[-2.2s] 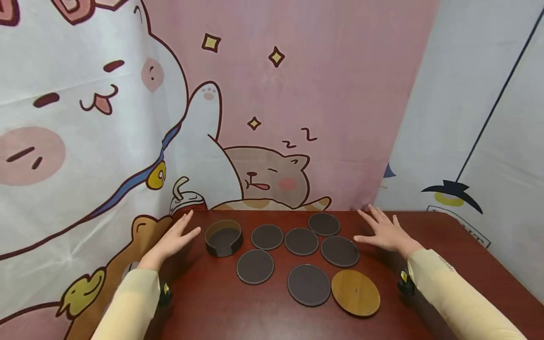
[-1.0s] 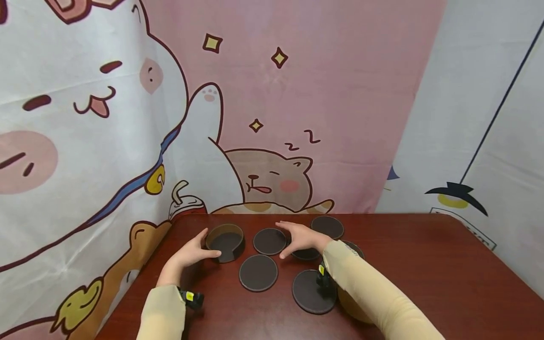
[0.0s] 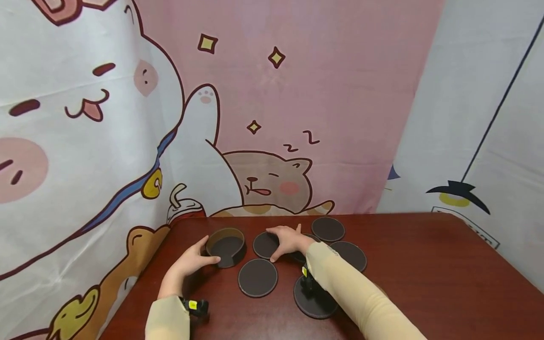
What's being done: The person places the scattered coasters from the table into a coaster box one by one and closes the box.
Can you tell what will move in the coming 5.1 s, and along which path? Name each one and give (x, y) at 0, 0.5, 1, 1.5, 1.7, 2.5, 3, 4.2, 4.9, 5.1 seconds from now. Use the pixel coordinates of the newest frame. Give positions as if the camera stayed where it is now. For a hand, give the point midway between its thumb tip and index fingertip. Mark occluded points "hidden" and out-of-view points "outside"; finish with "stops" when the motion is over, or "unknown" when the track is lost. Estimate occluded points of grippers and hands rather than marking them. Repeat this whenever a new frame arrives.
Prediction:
dark round coaster: (269, 246) (269, 245) (268, 232) (268, 224) (266, 221) (241, 225) (233, 230) (224, 241) stops
right hand: (274, 245) (273, 248) (273, 237) (274, 228) (271, 225) (247, 228) (238, 233) (229, 245) stops

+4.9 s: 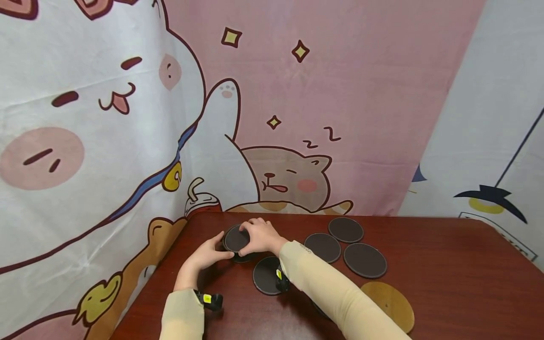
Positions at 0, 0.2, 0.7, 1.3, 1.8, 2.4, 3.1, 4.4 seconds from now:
dark round coaster: (271, 276) (271, 276) (271, 276) (271, 276) (271, 277) (272, 278) (273, 256) (265, 232)
right hand: (245, 242) (244, 241) (250, 235) (266, 266) (272, 285) (273, 285) (276, 265) (267, 239)

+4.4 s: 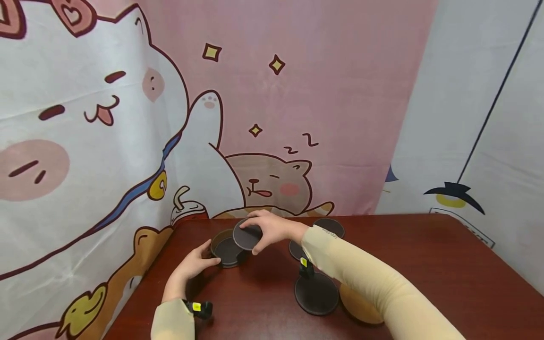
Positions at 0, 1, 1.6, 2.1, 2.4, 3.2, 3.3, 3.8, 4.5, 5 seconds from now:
dark round coaster: (250, 234) (229, 238) (226, 242) (225, 243) (225, 244) (231, 249) stops
right hand: (252, 240) (230, 243) (228, 244) (226, 247) (227, 247) (244, 238) (250, 238) (287, 250) (307, 254) (307, 254)

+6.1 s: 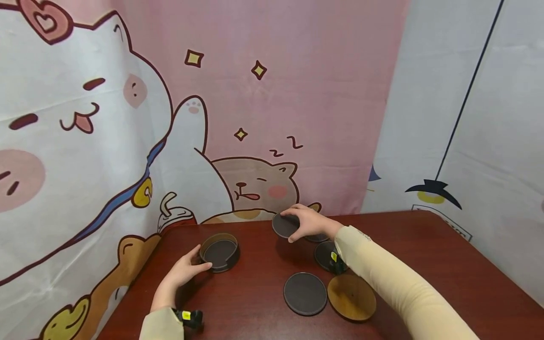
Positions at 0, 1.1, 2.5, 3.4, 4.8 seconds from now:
dark round coaster: (288, 225) (248, 239) (214, 246) (214, 250) (220, 252)
right hand: (290, 229) (251, 243) (217, 249) (221, 249) (271, 239)

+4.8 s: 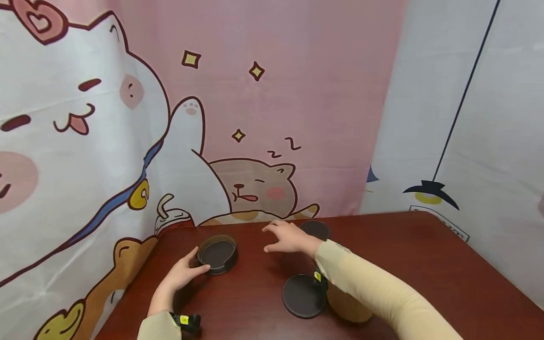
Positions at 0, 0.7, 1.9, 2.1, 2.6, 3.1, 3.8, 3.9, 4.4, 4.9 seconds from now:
dark round coaster: hidden (332, 259) (331, 243) (330, 238) (322, 234) (294, 240) (250, 232) (244, 232) (223, 236) (214, 243)
right hand: (269, 241) (327, 263) (330, 247) (329, 242) (323, 240) (294, 244) (251, 237) (245, 237) (224, 240) (216, 248)

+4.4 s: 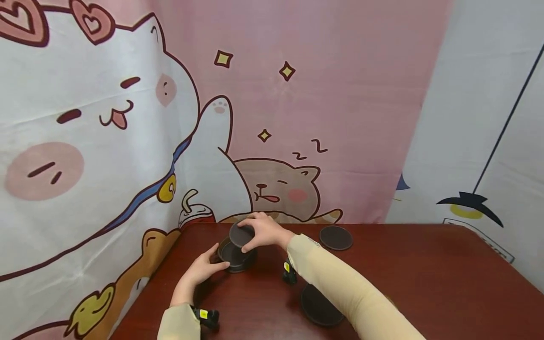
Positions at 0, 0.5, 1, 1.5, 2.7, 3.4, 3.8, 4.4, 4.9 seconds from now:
dark round coaster: (245, 234) (235, 241) (233, 247) (233, 249) stops
dark round coaster: (336, 238) (336, 238) (336, 238) (336, 238) (336, 238) (336, 238) (335, 238) (337, 234) (338, 221)
right hand: (245, 239) (237, 246) (233, 251) (236, 250) (326, 230) (337, 237) (335, 241) (337, 237) (338, 226)

